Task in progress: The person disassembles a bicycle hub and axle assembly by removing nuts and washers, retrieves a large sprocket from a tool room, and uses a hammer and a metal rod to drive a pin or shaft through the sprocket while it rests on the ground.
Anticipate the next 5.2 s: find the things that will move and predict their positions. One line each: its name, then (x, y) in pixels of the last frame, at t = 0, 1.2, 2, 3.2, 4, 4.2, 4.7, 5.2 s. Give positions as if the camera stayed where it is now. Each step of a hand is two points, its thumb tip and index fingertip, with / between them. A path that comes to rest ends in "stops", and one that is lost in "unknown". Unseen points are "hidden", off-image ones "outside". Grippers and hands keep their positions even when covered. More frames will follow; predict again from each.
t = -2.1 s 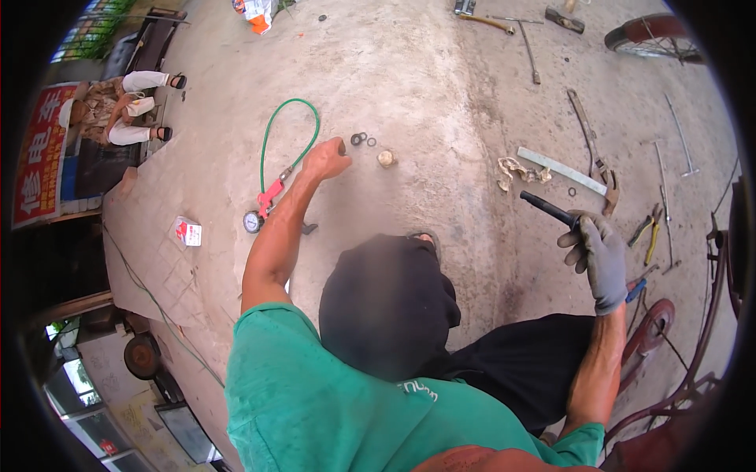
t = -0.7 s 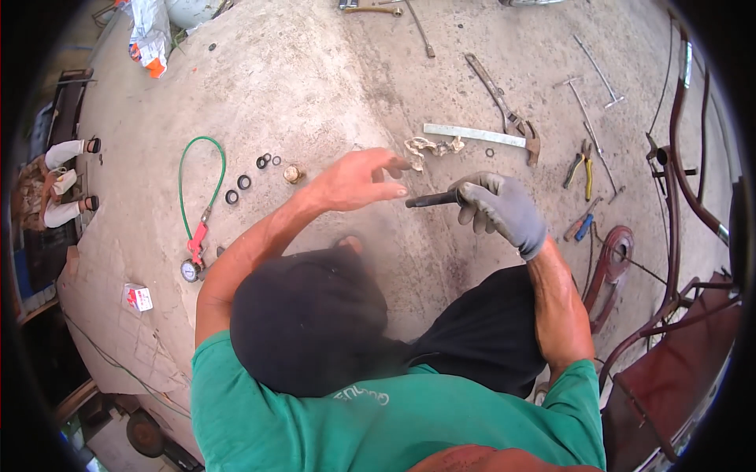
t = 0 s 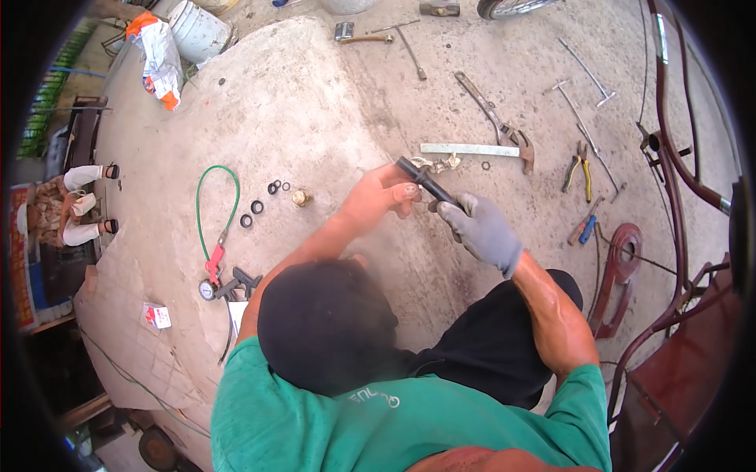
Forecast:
black steel axle: (432, 188) (433, 219) (438, 220) (433, 223) (436, 221) (442, 223) (443, 224) (436, 222)
small black ring nut: (422, 177) (424, 211) hidden (426, 224) (428, 220) (434, 221) (430, 221) (426, 220)
left hand: (415, 195)/(423, 183) (418, 223)/(423, 212) (422, 207)/(424, 213) (424, 221)/(430, 220) (426, 222)/(431, 217) (425, 222)/(433, 212) (429, 219)/(434, 213) (420, 227)/(431, 209)
right hand: (442, 210)/(447, 220) (443, 229)/(439, 239) (441, 228)/(443, 236) stops

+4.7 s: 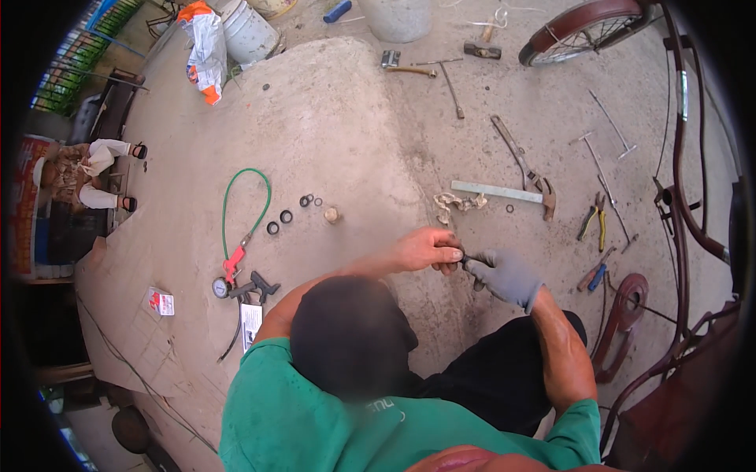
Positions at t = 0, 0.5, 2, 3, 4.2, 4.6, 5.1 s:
black steel axle: (465, 258) (460, 257) (458, 262) (460, 258) (428, 229) (475, 218) (479, 246)
small black ring nut: (457, 254) (453, 254) (295, 212) stops
left hand: (453, 253)/(458, 247) (445, 260)/(457, 243) (291, 219)/(289, 215) (442, 257)/(445, 252) (406, 239)/(421, 253) (393, 224)/(412, 240) (425, 238)/(433, 246)
right hand: (467, 262)/(469, 271) (467, 264)/(469, 272) (463, 271)/(468, 278) (468, 273)/(470, 272) (428, 248)/(415, 261) (464, 234)/(455, 233) (460, 245)/(449, 249)

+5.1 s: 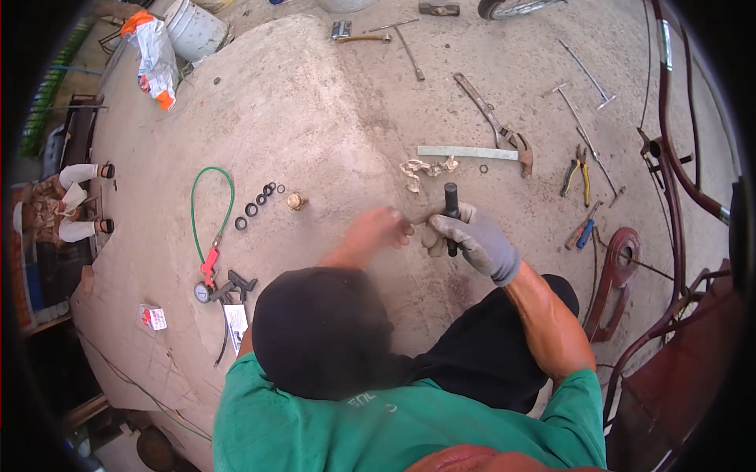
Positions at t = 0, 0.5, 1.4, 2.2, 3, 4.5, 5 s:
black steel axle: (451, 218) (470, 231) (445, 429) (148, 465) (76, 334) (48, 346) (43, 353)
left hand: (395, 213)/(405, 220) (417, 225)/(415, 233) outside outside outside (97, 431)/(100, 432) (84, 416)/(86, 416)
right hand: (430, 219)/(419, 224) (446, 237)/(435, 251) (416, 435)/(421, 436) outside (82, 346)/(87, 343) (50, 350)/(51, 350) (44, 358)/(45, 357)

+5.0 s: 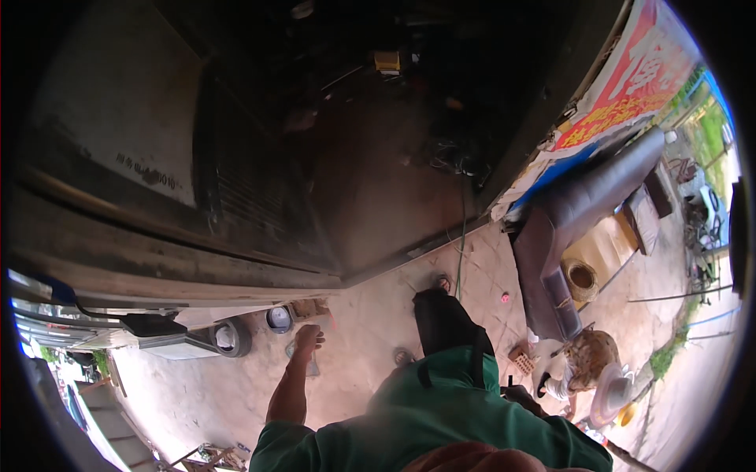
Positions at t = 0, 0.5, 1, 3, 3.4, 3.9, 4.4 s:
black steel axle: (510, 385) (508, 245) (360, 113) (317, 125) (282, 101) (300, 60) (344, 24)
left hand: (317, 329)/(317, 331) (327, 295)/(329, 299) (380, 103)/(396, 108) (317, 120)/(317, 121) (286, 94)/(287, 98) (306, 57)/(305, 58) (331, 14)/(331, 16)
right hand: (502, 389)/(500, 393) (497, 239)/(494, 242) (366, 137)/(359, 135) unknown

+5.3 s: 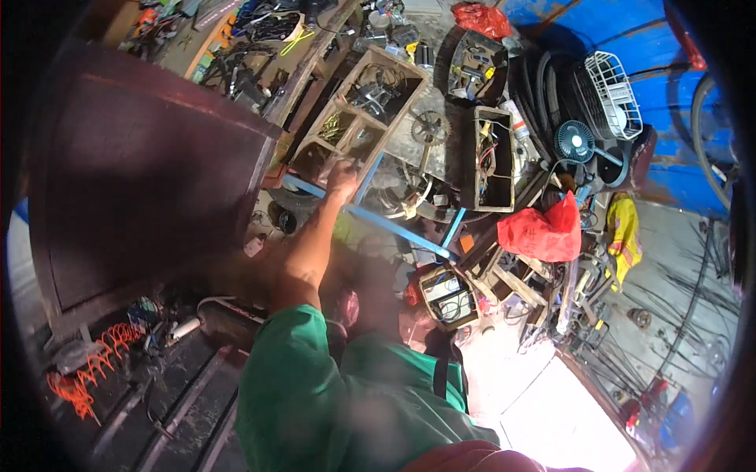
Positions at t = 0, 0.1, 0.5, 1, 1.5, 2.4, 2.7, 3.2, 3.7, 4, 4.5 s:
black steel axle: (353, 169) hidden hidden hidden hidden (565, 423) (573, 458) (516, 428) hidden hidden hidden
large sprocket with crank arm: (429, 127) (429, 127) (429, 127) (429, 127) (430, 130) (543, 376) (557, 428) (511, 437) (504, 443) (500, 446) (493, 453)
left hand: (351, 170)/(351, 173) (346, 157)/(348, 157) (371, 143)/(368, 140) (427, 116)/(416, 122) (428, 129)/(414, 133) (571, 427)/(571, 421) (579, 459)/(580, 452) (624, 419)/(624, 414) unknown
right hand: (494, 383)/(488, 383) (489, 384)/(482, 385) (471, 408)/(464, 410) (441, 449)/(433, 450) (416, 455)/(407, 454) (527, 397)/(535, 379) (554, 431)/(559, 423) (503, 434)/(500, 433) (543, 431)/(541, 429) (548, 429)/(546, 427) (526, 427)/(523, 425)

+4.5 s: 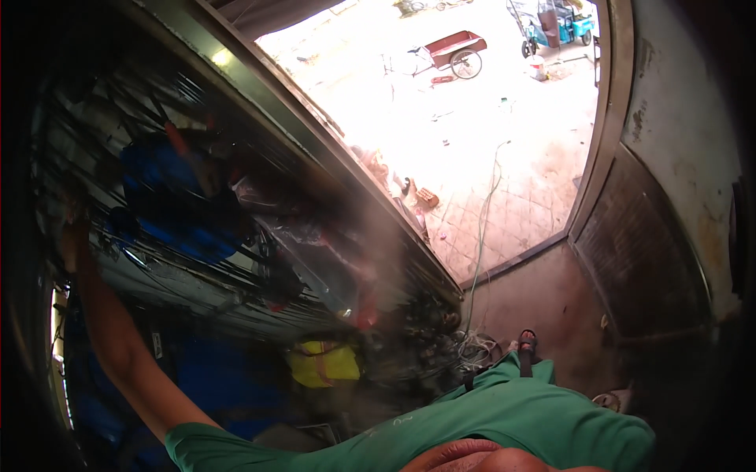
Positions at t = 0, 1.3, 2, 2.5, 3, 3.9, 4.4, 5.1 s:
black steel axle: hidden hidden hidden hidden (538, 147) (494, 108) (476, 94) (436, 57)
large sprocket with crank arm: (612, 402) hidden (585, 249) (560, 188) (536, 145) (500, 139) (476, 93) (436, 56)
left hand: (79, 218)/(69, 222) (441, 389)/(442, 393) (455, 309)/(458, 313) (458, 249)/(457, 253) (443, 205)/(444, 209) (400, 137)/(401, 141) (416, 145)/(417, 148) (429, 108)/(430, 112)
right hand: (560, 355)/(561, 360) (608, 332)/(606, 338) (588, 255)/(586, 258) (573, 208)/(572, 214) (542, 152)/(542, 156) (506, 139)/(502, 141) (480, 96)/(477, 98) (441, 58)/(441, 62)

